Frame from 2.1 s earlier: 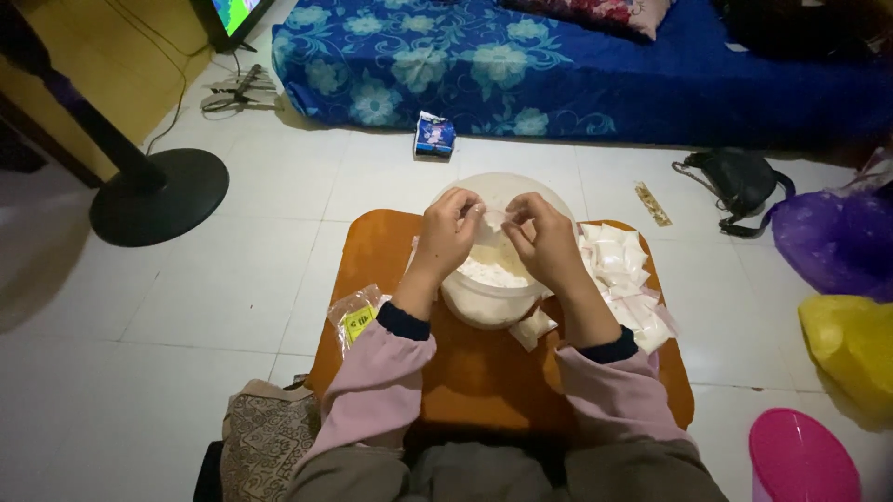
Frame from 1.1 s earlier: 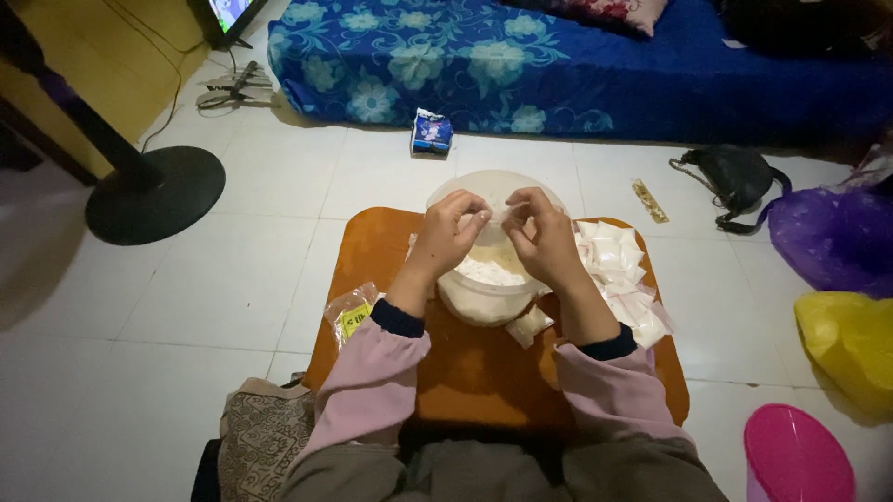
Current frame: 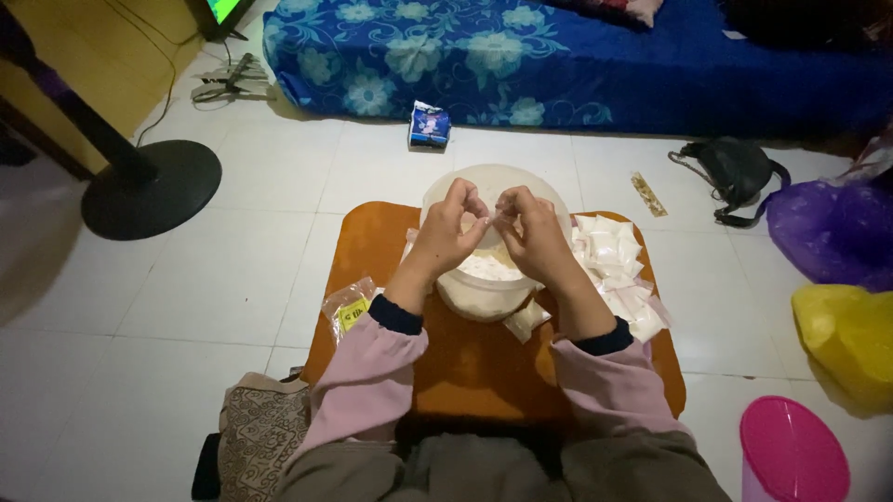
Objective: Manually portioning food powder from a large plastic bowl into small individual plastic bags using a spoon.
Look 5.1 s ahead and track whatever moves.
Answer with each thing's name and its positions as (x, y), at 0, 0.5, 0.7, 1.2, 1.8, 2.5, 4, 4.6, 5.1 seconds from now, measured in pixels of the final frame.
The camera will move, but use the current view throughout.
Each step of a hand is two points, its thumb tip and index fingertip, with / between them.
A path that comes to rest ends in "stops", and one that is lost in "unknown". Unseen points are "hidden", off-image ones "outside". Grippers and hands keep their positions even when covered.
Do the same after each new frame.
right hand: (498, 224)/(500, 208) (504, 216)/(509, 205) (505, 216)/(512, 204) (502, 217)/(510, 204) (505, 215)/(512, 203) (508, 217)/(514, 203) (510, 214)/(516, 202) (507, 213)/(516, 204) (516, 208)/(524, 200)

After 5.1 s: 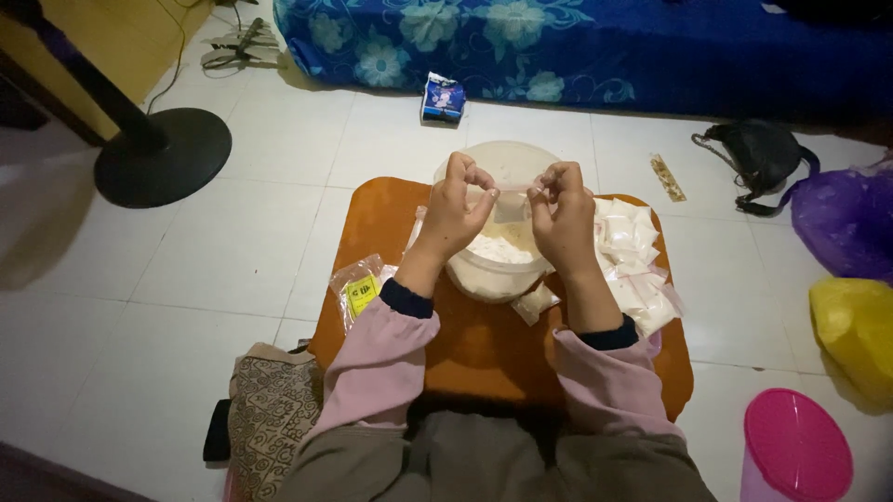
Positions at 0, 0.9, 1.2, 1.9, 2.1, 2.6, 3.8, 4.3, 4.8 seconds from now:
small clear plastic bag of white powder: (512, 204) (590, 184) (675, 254) (657, 283) (653, 281) hidden hidden hidden hidden
small clear plastic zip bag: hidden hidden hidden hidden hidden hidden (402, 291) (442, 277) (519, 213)
left hand: (492, 191)/(479, 177) (500, 193)/(481, 173) (499, 191)/(486, 174) (498, 189)/(488, 178) (496, 195)/(489, 178) (409, 223)/(397, 209) (379, 288)/(381, 282) (406, 300)/(435, 277) (496, 207)/(501, 206)
right hand: (533, 189)/(542, 181) (621, 179)/(615, 180) (703, 242)/(699, 242) (657, 272)/(668, 258) (670, 267)/(686, 250) (616, 273)/(629, 254) (415, 286)/(415, 286) (476, 275)/(476, 269) (545, 210)/(548, 216)

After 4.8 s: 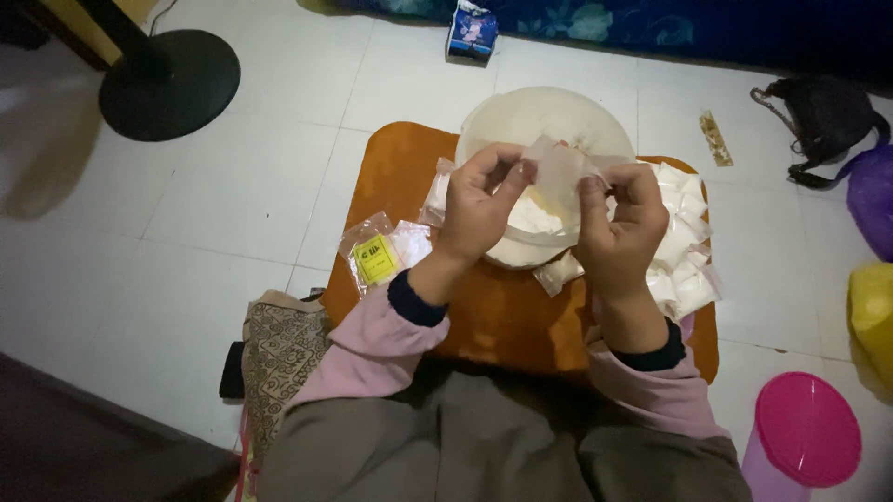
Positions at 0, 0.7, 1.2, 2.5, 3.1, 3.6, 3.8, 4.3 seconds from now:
small clear plastic zip bag: (558, 174) (535, 149) (537, 148) (546, 152) (548, 151) (538, 146) stops
left hand: (531, 165)/(536, 165) (519, 144)/(530, 114) (518, 145)/(525, 128) (535, 154)/(531, 152) (532, 157)/(530, 157) (528, 151)/(528, 153) (529, 150)/(528, 149) (534, 152)/(528, 117)
right hand: (589, 172)/(593, 180) (546, 147)/(539, 138) (556, 153)/(553, 125) (541, 165)/(562, 143) (563, 147)/(577, 135) (559, 155)/(547, 159) (538, 163)/(547, 159) (548, 154)/(553, 156)

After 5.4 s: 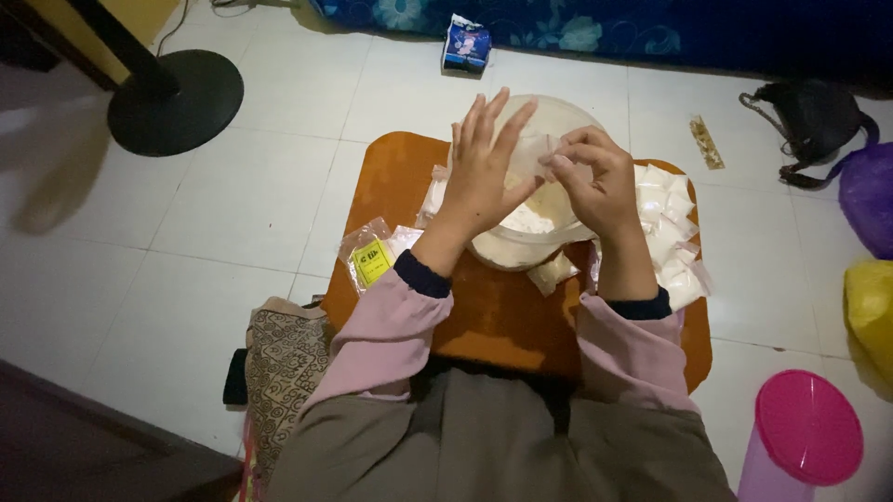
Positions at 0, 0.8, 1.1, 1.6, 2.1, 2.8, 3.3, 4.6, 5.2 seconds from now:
small clear plastic zip bag: (533, 156) (535, 161) (531, 163) (537, 162) (536, 162) (538, 160) (534, 161) (467, 122) (482, 126)
long metal spoon: hidden hidden hidden hidden hidden hidden hidden (579, 218) (553, 225)
left hand: (543, 176)/(531, 105) (551, 171)/(541, 137) (542, 178)/(536, 144) (546, 185)/(544, 144) (541, 180)/(535, 143) (548, 185)/(544, 136) (548, 183)/(539, 142) (492, 130)/(477, 112) (508, 135)/(497, 123)
right hand: (552, 162)/(545, 161) (566, 174)/(541, 161) (552, 169)/(539, 167) (545, 167)/(545, 175) (554, 169)/(545, 170) (563, 161)/(546, 171) (569, 160)/(547, 168) (597, 149)/(600, 132) (565, 198)/(569, 200)

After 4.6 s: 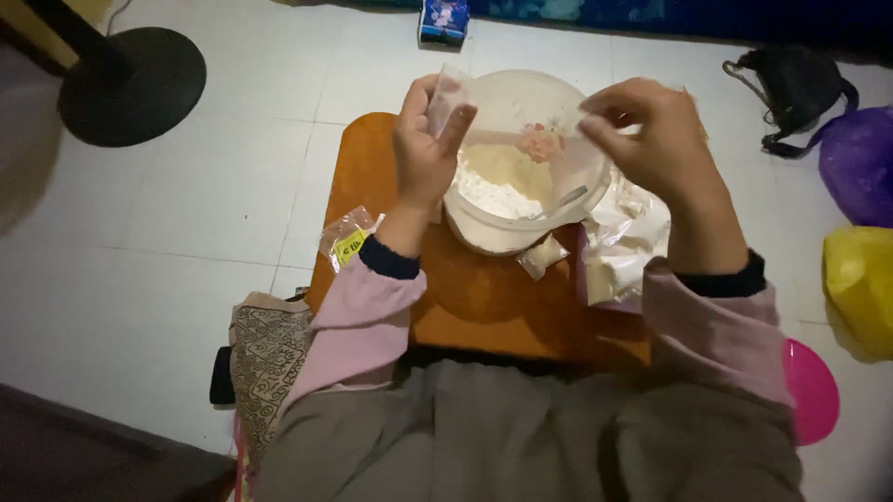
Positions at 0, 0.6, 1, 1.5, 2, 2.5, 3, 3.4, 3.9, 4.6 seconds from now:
small clear plastic zip bag: (446, 100) (463, 105) (456, 102) (460, 105) (471, 105) (501, 126) (500, 125) stops
long metal spoon: (568, 199) (542, 207) (523, 141) (504, 158) (580, 108) (645, 84) (612, 83) (546, 109) (533, 126) (556, 123)
left hand: (473, 108)/(458, 89) (490, 114)/(479, 101) (480, 113)/(470, 94) (487, 114)/(475, 98) (498, 115)/(485, 98) (524, 144)/(505, 116) (527, 144)/(504, 116) (528, 141)/(504, 113) (524, 127)/(508, 116) (521, 139)/(512, 114)
right hand: (585, 126)/(587, 108) (553, 178)/(557, 181) (552, 130)/(541, 120) (521, 145)/(523, 136) (621, 91)/(630, 73) (716, 58)/(737, 35) (665, 50)/(690, 18) (578, 91)/(586, 87) (555, 126)/(550, 131) (593, 112)/(603, 131)

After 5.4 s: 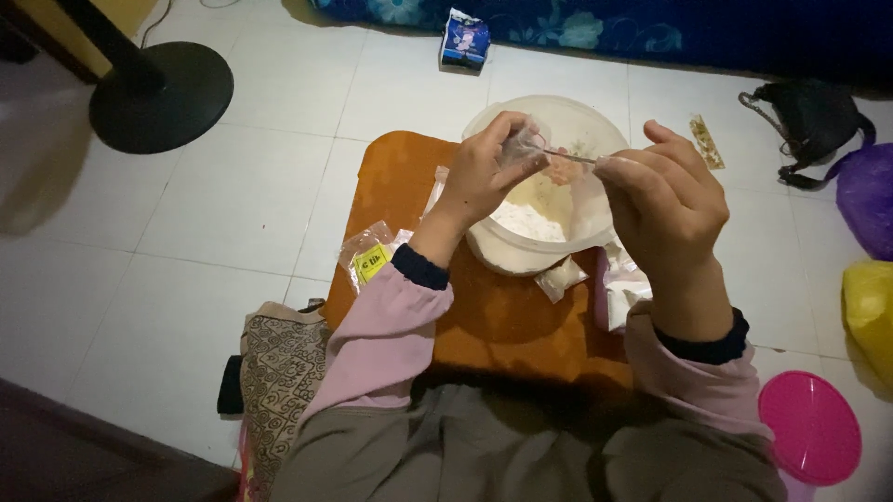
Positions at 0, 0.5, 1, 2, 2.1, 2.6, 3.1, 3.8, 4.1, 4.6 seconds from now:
small clear plastic zip bag: (520, 144) (504, 137) (492, 123) (513, 142) (515, 146) (528, 152) (531, 153) (506, 137) (500, 135) (496, 127)
long metal spoon: (576, 158) (645, 124) (548, 151) (623, 148) (639, 151) (666, 127) (606, 130) (676, 108) (587, 140) (528, 170)
left hand: (549, 161)/(534, 130) (531, 143)/(520, 121) (503, 127)/(506, 107) (539, 148)/(521, 128) (543, 154)/(525, 133) (550, 172)/(526, 139) (553, 170)/(528, 142) (526, 139)/(516, 120) (517, 134)/(511, 116) (517, 133)/(503, 111)
right hand: (595, 158)/(604, 172) (734, 136)/(734, 156) (581, 141)/(578, 124) (681, 134)/(676, 126) (695, 138)/(692, 130) (747, 109)/(745, 102) (662, 107)/(660, 100) (750, 100)/(761, 94) (631, 117)/(632, 110) (555, 149)/(557, 142)

